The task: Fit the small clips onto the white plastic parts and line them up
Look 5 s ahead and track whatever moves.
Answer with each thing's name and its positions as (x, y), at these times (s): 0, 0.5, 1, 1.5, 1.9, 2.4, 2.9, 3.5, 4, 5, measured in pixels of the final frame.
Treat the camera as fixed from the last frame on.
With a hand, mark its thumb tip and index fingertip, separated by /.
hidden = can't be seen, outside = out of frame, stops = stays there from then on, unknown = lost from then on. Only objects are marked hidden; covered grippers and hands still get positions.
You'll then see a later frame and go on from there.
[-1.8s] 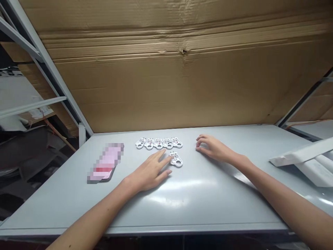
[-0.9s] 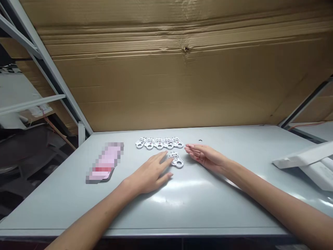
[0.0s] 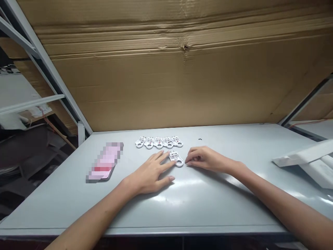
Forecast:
white plastic part with ring hole: (176, 159) (175, 158) (175, 158) (175, 158) (175, 158) (177, 158) (179, 160) (179, 159) (191, 152) (187, 141)
small dark clip: (185, 164) (185, 151) (186, 150) (187, 150) (188, 150) (184, 149) (180, 158) hidden hidden hidden
left hand: (174, 179)/(178, 162) (173, 176)/(175, 160) (173, 174)/(174, 160) (173, 174)/(174, 159) (173, 175)/(174, 159) (176, 184)/(178, 161) (176, 188)/(179, 160) (175, 184)/(177, 159) (163, 161)/(163, 148) (154, 151)/(152, 142)
right hand: (187, 164)/(184, 167) (187, 150)/(185, 153) (191, 142)/(190, 144) (188, 147)/(186, 145) (187, 147)/(183, 145) (185, 150)/(182, 150) (184, 157)/(179, 161) (186, 164)/(175, 155) (194, 158)/(187, 148) (188, 153)/(184, 150)

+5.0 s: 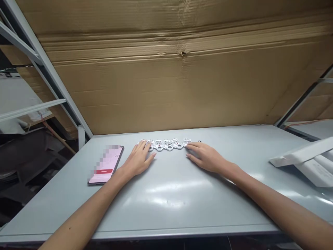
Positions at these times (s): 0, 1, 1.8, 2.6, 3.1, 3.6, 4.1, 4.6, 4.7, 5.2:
left hand: (155, 154)/(152, 145) (156, 156)/(153, 147) (155, 156)/(152, 147) (156, 156)/(154, 148) (152, 154)/(149, 144) (152, 153)/(150, 146) (155, 153)/(154, 147) (153, 155)/(159, 146) (150, 156)/(162, 149) (167, 169)/(169, 162)
right hand: (188, 155)/(184, 152) (185, 154)/(181, 147) (186, 154)/(181, 145) (186, 155)/(180, 148) (185, 156)/(180, 145) (184, 158)/(178, 145) (186, 156)/(180, 146) (184, 162)/(177, 153) (183, 167)/(175, 157) (181, 173)/(174, 157)

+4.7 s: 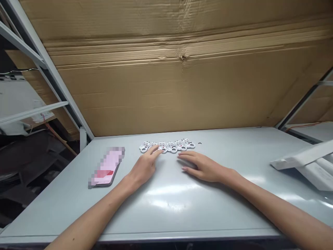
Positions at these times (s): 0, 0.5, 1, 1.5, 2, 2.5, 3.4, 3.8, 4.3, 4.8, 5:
white plastic part with ring hole: (145, 147) (145, 147) (145, 147) (145, 147) (146, 146) (145, 149) (170, 167) (174, 169) (173, 168) (169, 166) (169, 165)
left hand: (151, 158)/(163, 151) (168, 171)/(170, 164) (170, 177)/(170, 162) (169, 176)/(170, 164) (147, 153)/(147, 152) (146, 153)/(146, 146) (173, 177)/(174, 161) (177, 179)/(175, 164) (177, 176)/(173, 163) (172, 173)/(170, 160) (172, 173)/(171, 160)
right hand: (184, 169)/(176, 159) (182, 175)/(175, 159) (182, 176)/(176, 159) (182, 176)/(175, 159) (183, 176)/(175, 160) (183, 176)/(175, 160) (183, 167)/(176, 163) (180, 169)/(175, 170) (181, 163)/(175, 165) (193, 152)/(188, 144) (194, 150)/(188, 144)

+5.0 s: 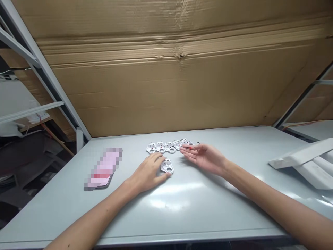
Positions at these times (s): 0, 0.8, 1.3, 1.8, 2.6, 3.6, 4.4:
white plastic part with ring hole: (167, 166) (160, 163) (141, 153) (140, 151) stops
white plastic part with ring hole: (151, 147) (151, 147) (151, 147) (152, 148) (166, 167) (174, 171) (172, 170)
small red clip: (184, 147) hidden hidden (203, 146) stops
left hand: (170, 174)/(169, 161) (162, 167)/(166, 155) (142, 156)/(145, 145) (152, 155)/(151, 142) (172, 178)/(170, 155) (172, 179)/(171, 168) (169, 176)/(169, 166)
right hand: (192, 150)/(186, 145) (201, 141)/(197, 136) (200, 146)/(198, 142) (177, 174)/(169, 170) (178, 169)/(171, 165) (178, 170)/(174, 172) (186, 150)/(184, 145)

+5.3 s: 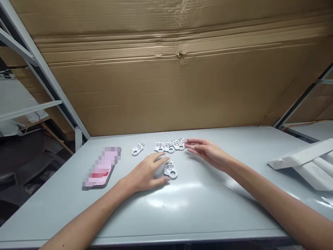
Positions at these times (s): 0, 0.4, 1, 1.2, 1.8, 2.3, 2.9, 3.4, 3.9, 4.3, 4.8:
white plastic part with ring hole: (170, 169) (169, 179) (149, 154) (148, 150) (148, 151) (148, 148) stops
white plastic part with ring hole: (159, 147) (159, 147) (159, 147) (159, 147) (159, 147) (159, 147) (160, 147) (166, 165) (174, 172) stops
small red clip: hidden hidden hidden hidden hidden hidden hidden hidden hidden (176, 169) (190, 148)
left hand: (168, 180)/(171, 161) (175, 189)/(180, 177) (152, 158)/(155, 150) (150, 157)/(148, 144) (152, 167)/(148, 152) (157, 160)/(148, 149) (165, 166)/(165, 153) (165, 169)/(166, 157) (170, 178)/(172, 166) stops
right hand: (193, 147)/(187, 141) (201, 145)/(193, 138) (182, 165)/(174, 166) (181, 168)/(173, 167) (182, 170)/(173, 166) (181, 169)/(173, 165) (180, 170)/(172, 165) (181, 170)/(173, 165) (178, 170)/(174, 170) (178, 165)/(175, 168) (189, 146)/(186, 144)

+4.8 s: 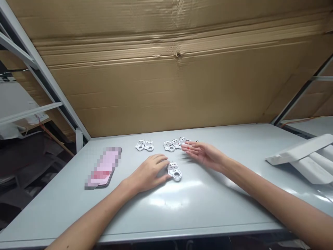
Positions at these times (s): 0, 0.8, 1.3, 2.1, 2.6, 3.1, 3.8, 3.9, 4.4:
white plastic part with ring hole: (174, 172) (175, 172) (174, 172) (166, 164) (160, 150) (158, 146) stops
white plastic part with ring hole: (169, 146) (169, 146) (169, 146) (169, 146) (169, 146) (169, 146) (170, 150) (171, 154) (172, 157)
small red clip: (190, 147) (189, 148) hidden hidden (199, 146) stops
left hand: (171, 177)/(173, 166) (171, 177)/(172, 167) (170, 177)/(172, 167) (165, 174)/(168, 175) (159, 164)/(162, 154) (159, 158)/(160, 149) (159, 160)/(160, 150) (159, 161)/(161, 151) (162, 165)/(164, 154)
right hand: (189, 144)/(186, 142) (188, 149)/(183, 144) (190, 146)/(186, 140) (199, 141)/(192, 136) (183, 162)/(177, 162) (179, 166)/(172, 159) (178, 171)/(169, 161) (179, 169)/(171, 163) (178, 164)/(170, 156)

